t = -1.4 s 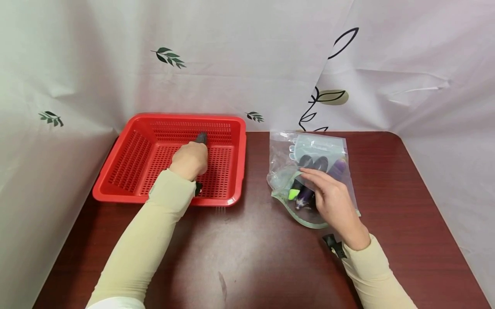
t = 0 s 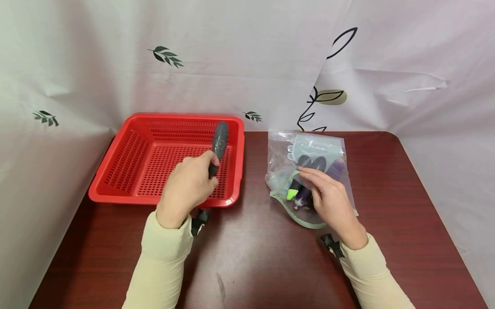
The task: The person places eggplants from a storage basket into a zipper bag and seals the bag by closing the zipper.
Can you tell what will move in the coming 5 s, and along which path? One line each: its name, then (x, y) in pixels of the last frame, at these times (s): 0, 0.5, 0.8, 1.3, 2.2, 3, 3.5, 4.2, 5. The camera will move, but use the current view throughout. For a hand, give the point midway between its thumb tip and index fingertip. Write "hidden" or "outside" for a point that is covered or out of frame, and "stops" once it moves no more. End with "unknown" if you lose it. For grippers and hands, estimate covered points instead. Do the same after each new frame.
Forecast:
dark purple eggplant with green stem: (218, 148) (233, 160) (244, 168) (258, 182) (279, 203) (283, 199) (287, 195) (287, 191) (287, 186)
left hand: (209, 172) (222, 187) (232, 196) (240, 210) (254, 232) (264, 229) (276, 223) (284, 217) (283, 208)

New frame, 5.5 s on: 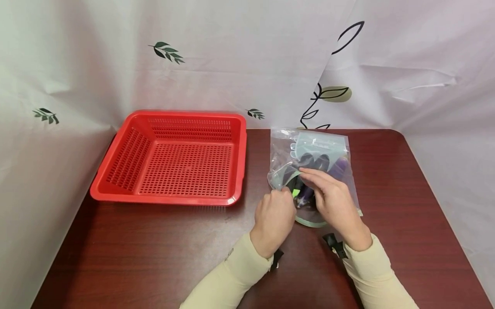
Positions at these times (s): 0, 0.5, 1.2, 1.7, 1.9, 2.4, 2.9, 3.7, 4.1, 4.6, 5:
left hand: (284, 202) (288, 212) (288, 201) (287, 197) (287, 198) (280, 208) (272, 219) (288, 213) (312, 210) (338, 219) (344, 221)
right hand: (305, 179) (305, 178) (304, 179) (304, 180) (304, 183) (320, 206) (348, 228) (364, 223) (363, 221) (357, 221) (352, 220)

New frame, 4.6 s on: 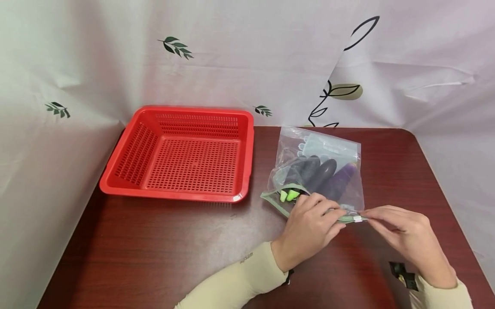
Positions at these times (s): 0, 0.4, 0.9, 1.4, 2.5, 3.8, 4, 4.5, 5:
left hand: (346, 219) (352, 222) (347, 219) (342, 217) (335, 214) (331, 212) (331, 211) stops
right hand: (366, 222) (361, 221) (354, 220) (352, 221) (358, 218) (360, 216) (361, 215) (363, 214) (365, 213)

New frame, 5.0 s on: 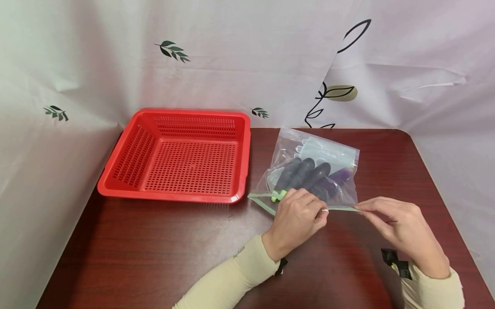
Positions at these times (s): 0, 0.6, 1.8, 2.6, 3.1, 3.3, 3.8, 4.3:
left hand: (323, 210) (321, 210) (318, 208) (315, 205) (313, 204) (313, 204) stops
right hand: (359, 213) (361, 213) (368, 210) (372, 208) (373, 209) (374, 209) (377, 208) (379, 207)

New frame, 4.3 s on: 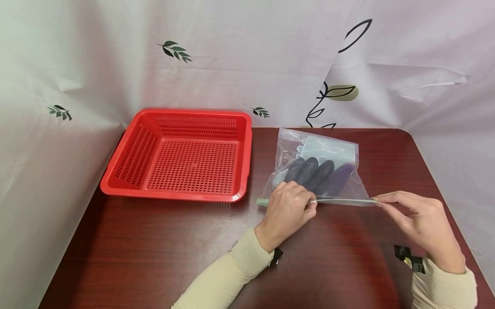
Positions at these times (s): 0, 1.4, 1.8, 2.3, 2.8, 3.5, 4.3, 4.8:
left hand: (310, 202) (300, 201) (298, 201) (296, 200) (293, 201) (290, 201) (286, 201) (283, 203)

